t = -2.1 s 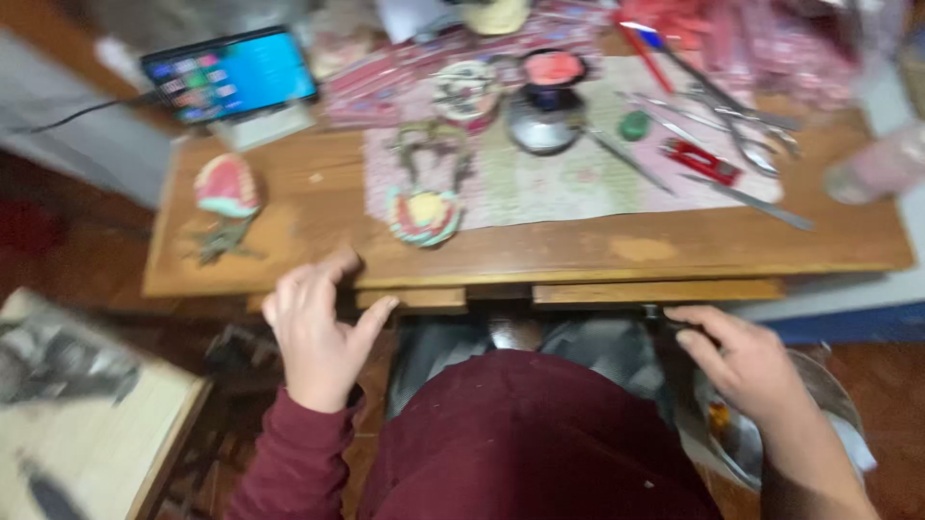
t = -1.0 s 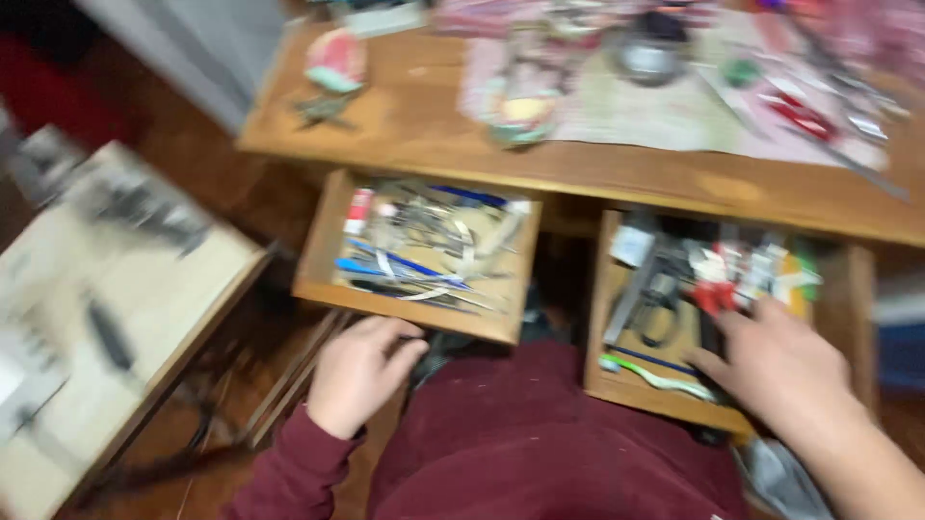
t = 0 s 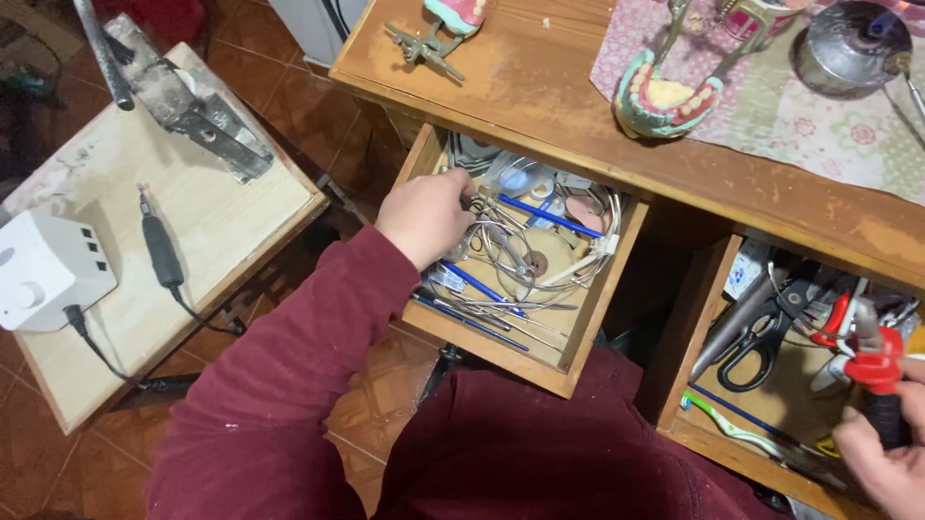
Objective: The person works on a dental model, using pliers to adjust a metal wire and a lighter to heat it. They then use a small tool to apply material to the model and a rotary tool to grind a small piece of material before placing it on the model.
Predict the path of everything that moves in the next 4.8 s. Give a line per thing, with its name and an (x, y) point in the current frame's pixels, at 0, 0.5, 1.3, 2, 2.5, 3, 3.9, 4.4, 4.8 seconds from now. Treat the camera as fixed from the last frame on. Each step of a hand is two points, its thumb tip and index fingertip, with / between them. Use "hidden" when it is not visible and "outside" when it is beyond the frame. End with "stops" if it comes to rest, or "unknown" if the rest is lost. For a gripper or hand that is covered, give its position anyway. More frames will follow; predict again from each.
red and black wire cutters: (877, 373) (838, 344) (762, 217) (709, 260) (729, 222) (707, 258) (674, 281) (668, 280) (663, 281)
thin metal wire: hidden (498, 240) (703, 262) hidden hidden hidden (626, 248) (615, 244) (608, 245)
left hand: (470, 217)/(467, 195) (461, 222)/(467, 213) (561, 226)/(565, 226) unknown
right hand: (846, 414)/(860, 391) (824, 385)/(829, 366) (730, 279)/(731, 237) (704, 315)/(723, 286) (727, 285)/(741, 251) (734, 324)/(723, 294) (710, 335)/(668, 289) (705, 328)/(674, 303) (704, 329)/(671, 298)

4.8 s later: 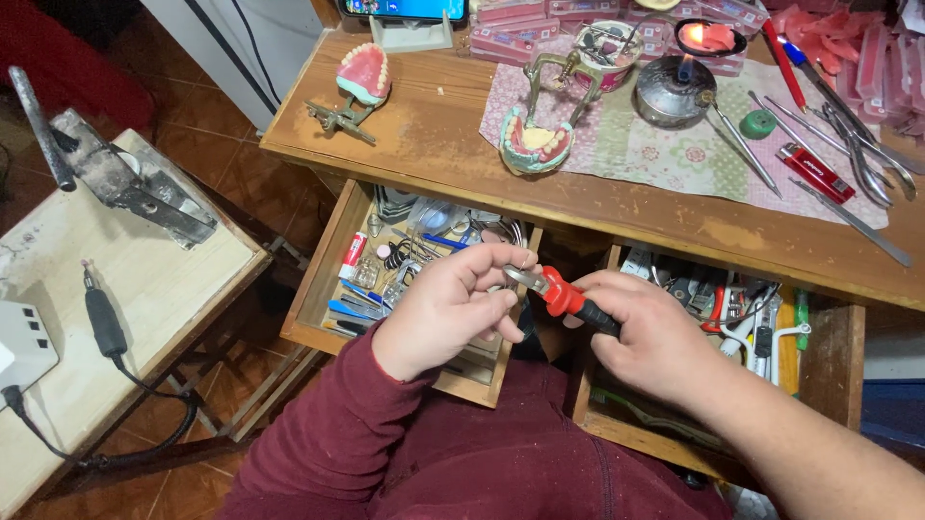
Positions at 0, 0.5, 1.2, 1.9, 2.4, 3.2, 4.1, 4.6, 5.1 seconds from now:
red and black wire cutters: (564, 298) (562, 297) (561, 297) (586, 277) (589, 282) (571, 289) (564, 294) stops
thin metal wire: (507, 270) (505, 270) (505, 271) (530, 244) (536, 253) (508, 253) (506, 268) stops
left hand: (509, 298)/(532, 264) (511, 294)/(531, 263) (512, 294)/(529, 266) (450, 255)/(477, 212) (448, 264)/(479, 217) (535, 301)/(529, 244) (511, 293)/(528, 264) (511, 295)/(527, 263) (505, 297)/(520, 265)

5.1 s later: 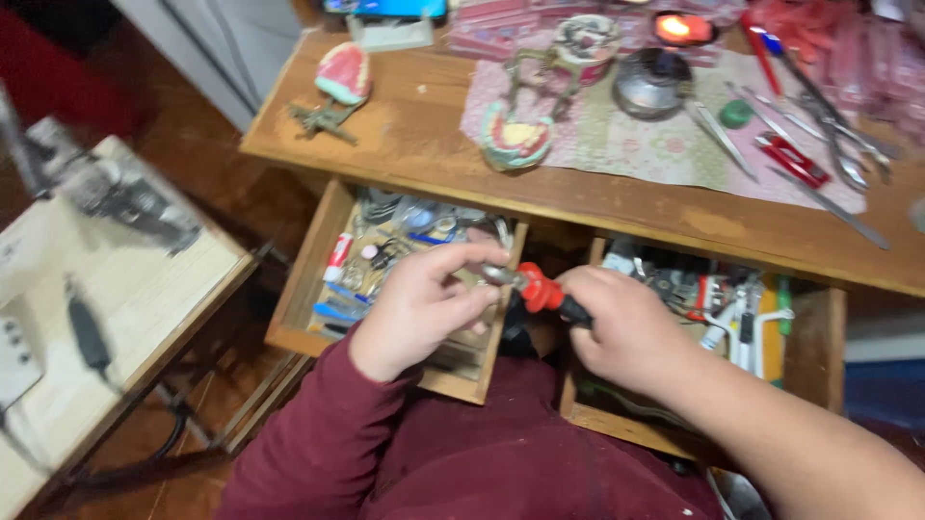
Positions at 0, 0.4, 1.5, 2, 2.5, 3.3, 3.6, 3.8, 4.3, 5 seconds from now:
wooden drawer with wires and small tools: (393, 286) (393, 286) (393, 286) (393, 286) (415, 238) (366, 193) hidden hidden hidden hidden
wooden drawer with scissors and toothbrush: (705, 351) (705, 351) (705, 351) (713, 283) stops
red and black wire cutters: (542, 292) (530, 298) (731, 355) hidden hidden hidden hidden hidden hidden hidden
round metal alcohol burner: (650, 82) (650, 82) (650, 82) (650, 82) (650, 82) (664, 105) (670, 117) (676, 131) (684, 128) (684, 128)
steel dental pliers: (841, 137) (841, 137) (841, 137) (841, 137) (841, 137) (841, 137) (841, 137) (841, 137) (855, 145) outside
left hand: (489, 297)/(503, 264) (473, 287)/(475, 291) unknown
right hand: (583, 324)/(564, 299) (566, 322)/(550, 283) (724, 474)/(773, 371) (734, 315)/(849, 272) (736, 289)/(849, 245) (638, 147)/(716, 76) (651, 160)/(708, 92) (655, 185)/(701, 109) (840, 173)/(861, 183) outside/(882, 230)

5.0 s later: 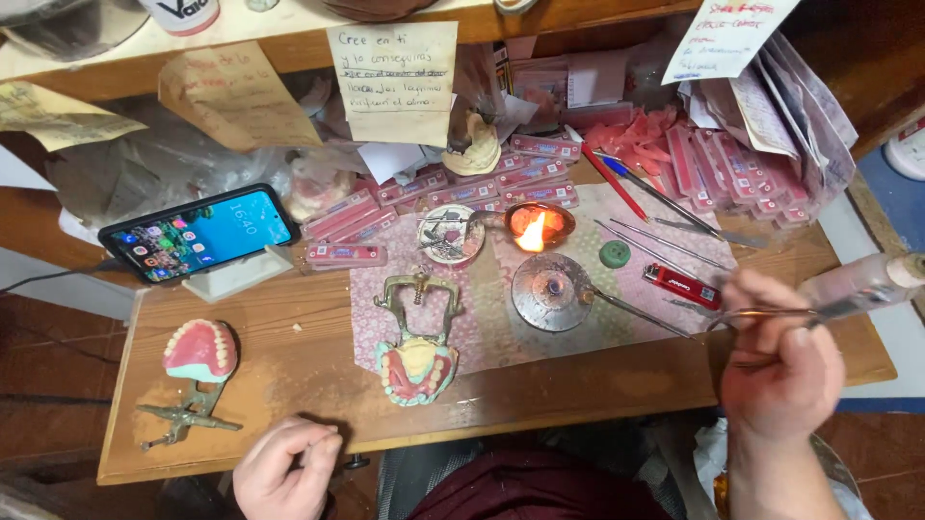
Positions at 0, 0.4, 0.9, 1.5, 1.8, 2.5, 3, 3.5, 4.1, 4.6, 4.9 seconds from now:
thin metal wire: hidden hidden hidden hidden hidden hidden hidden (346, 482) outside outside (303, 515)
steel dental pliers: (802, 311) (810, 299) (811, 303) (810, 302) (811, 300) (817, 297) (565, 402) (380, 451) (317, 517) outside outside
left hand: (337, 436)/(327, 432) (356, 432)/(343, 431) (357, 434)/(343, 432) (357, 433)/(343, 428) (356, 433)/(343, 429) (355, 433)/(343, 428) (373, 429)/(377, 415) (327, 512)/(325, 503) outside outside outside
right hand: (804, 339)/(762, 347) (812, 323)/(765, 331) (810, 321)/(762, 329) (804, 321)/(761, 326) (800, 324)/(761, 325) (776, 318)/(756, 316) (536, 426)/(533, 415) (377, 485)/(373, 474) outside/(316, 506) (368, 511)/(326, 510) (374, 501)/(334, 508)

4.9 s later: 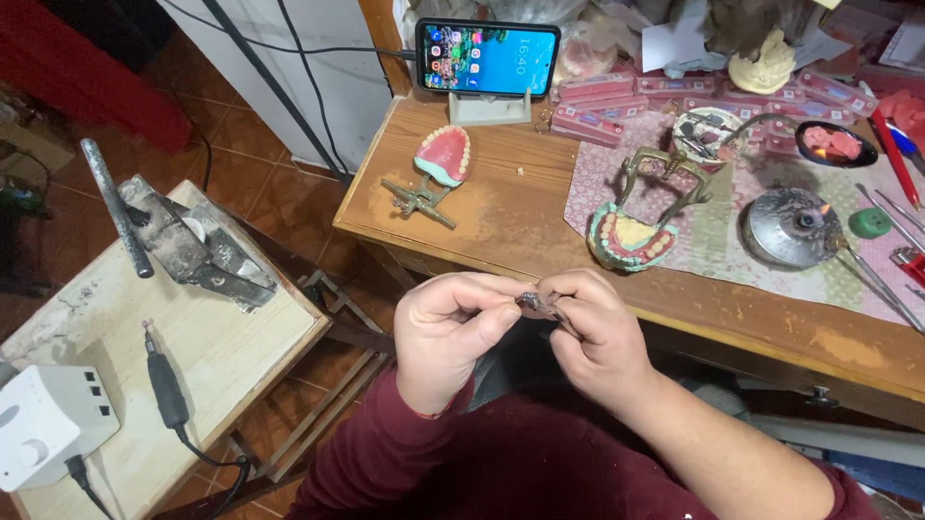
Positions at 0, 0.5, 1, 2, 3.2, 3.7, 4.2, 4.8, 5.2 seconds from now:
thin metal wire: (520, 299) (532, 302) (564, 336) (577, 348) (568, 347) (571, 327) (554, 320) (540, 308) (536, 304)
steel dental pliers: (554, 312) (559, 319) (582, 344) (593, 352) (588, 353) (620, 309) (620, 316) (576, 339) (577, 340)
left hand: (510, 310)/(508, 306) (524, 315)/(526, 299) (554, 336)/(553, 332) (569, 352)/(563, 342) (564, 353)/(558, 343) (561, 335)/(565, 328) (545, 330)/(536, 325) (546, 324)/(531, 323) (543, 330)/(529, 323)
right hand: (559, 325)/(534, 312) (569, 326)/(552, 328) (583, 350)/(575, 363) (572, 345)/(573, 354) (587, 359)/(576, 368) (580, 340)/(581, 328) (594, 348)/(582, 334) (608, 388)/(550, 356) (605, 382)/(562, 362)

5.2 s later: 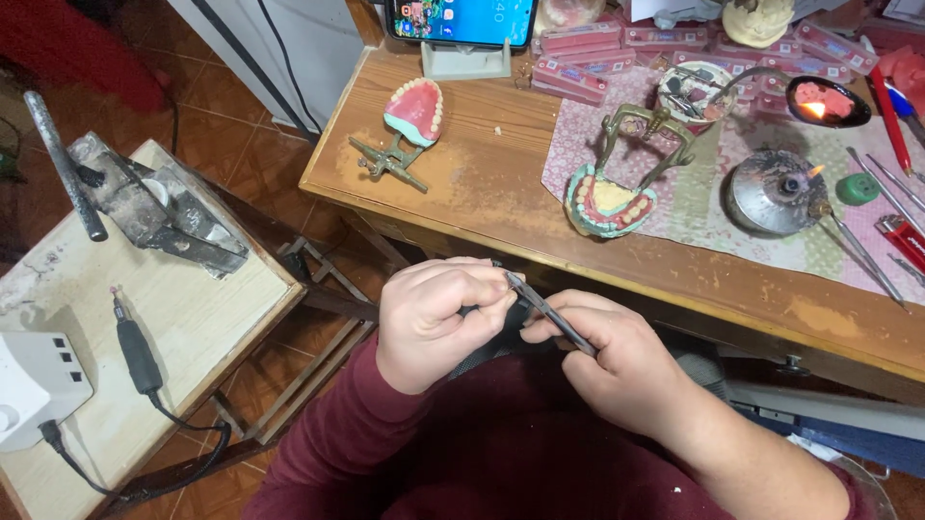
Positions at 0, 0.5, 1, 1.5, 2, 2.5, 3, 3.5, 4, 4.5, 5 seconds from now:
thin metal wire: (506, 274) (503, 272) (504, 277) (504, 278) (505, 292) (521, 327) (551, 341) (592, 307) (605, 290) (668, 338) hidden
steel dental pliers: (549, 312) (548, 311) (548, 312) (549, 308) (552, 320) (579, 345) (621, 356) (848, 286) outside outside outside
left hand: (509, 301)/(494, 294) (512, 294)/(493, 293) (510, 297)/(491, 297) (511, 313)/(507, 278) (501, 305)/(511, 288) (519, 338)/(519, 332) (545, 349)/(540, 350) (585, 319)/(580, 320) (598, 288)/(595, 296) (663, 343)/(656, 346) (623, 319)/(626, 301)
right hand: (577, 354)/(533, 334) (577, 351)/(536, 335) (578, 349)/(540, 335) (572, 336)/(549, 336) (579, 356)/(558, 364) (589, 376)/(577, 384) (635, 390)/(628, 393) (829, 316)/(812, 296) outside (677, 361)/(679, 339) (655, 324)/(656, 294)

